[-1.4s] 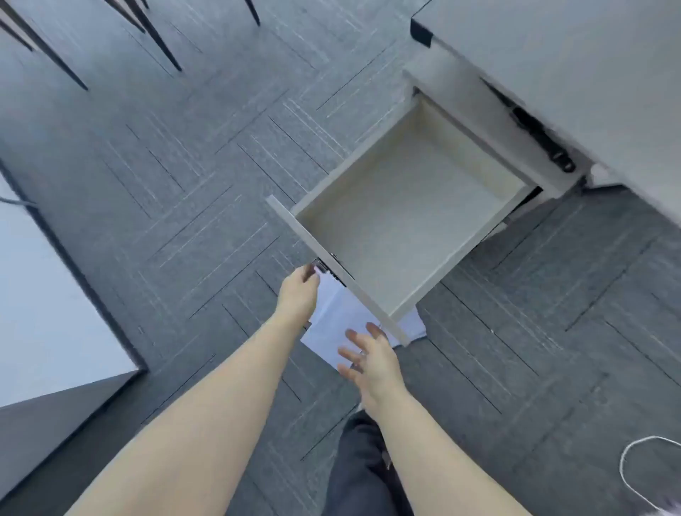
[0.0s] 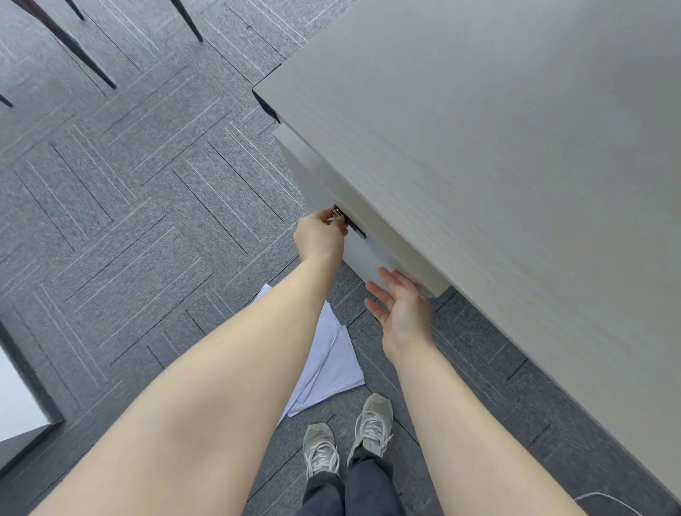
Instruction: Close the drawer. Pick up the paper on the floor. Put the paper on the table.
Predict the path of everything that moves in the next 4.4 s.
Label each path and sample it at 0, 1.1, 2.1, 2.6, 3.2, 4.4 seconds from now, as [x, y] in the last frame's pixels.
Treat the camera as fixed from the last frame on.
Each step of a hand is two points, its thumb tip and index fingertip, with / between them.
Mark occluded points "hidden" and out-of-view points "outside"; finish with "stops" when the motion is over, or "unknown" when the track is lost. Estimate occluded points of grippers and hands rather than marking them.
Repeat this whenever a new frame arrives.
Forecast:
stack of white paper sheets: [322, 356] [322, 356] [313, 344] [306, 342] [294, 289] [579, 140]
left hand: [338, 222]/[347, 219] [244, 309]/[251, 311] [269, 337]/[262, 323] [274, 338]/[274, 323] [198, 325]/[198, 318] [636, 52]/[587, 68]
right hand: [388, 280]/[389, 268] [327, 326]/[332, 314] [308, 368]/[322, 380] [300, 359]/[307, 361] [251, 358]/[253, 353] outside

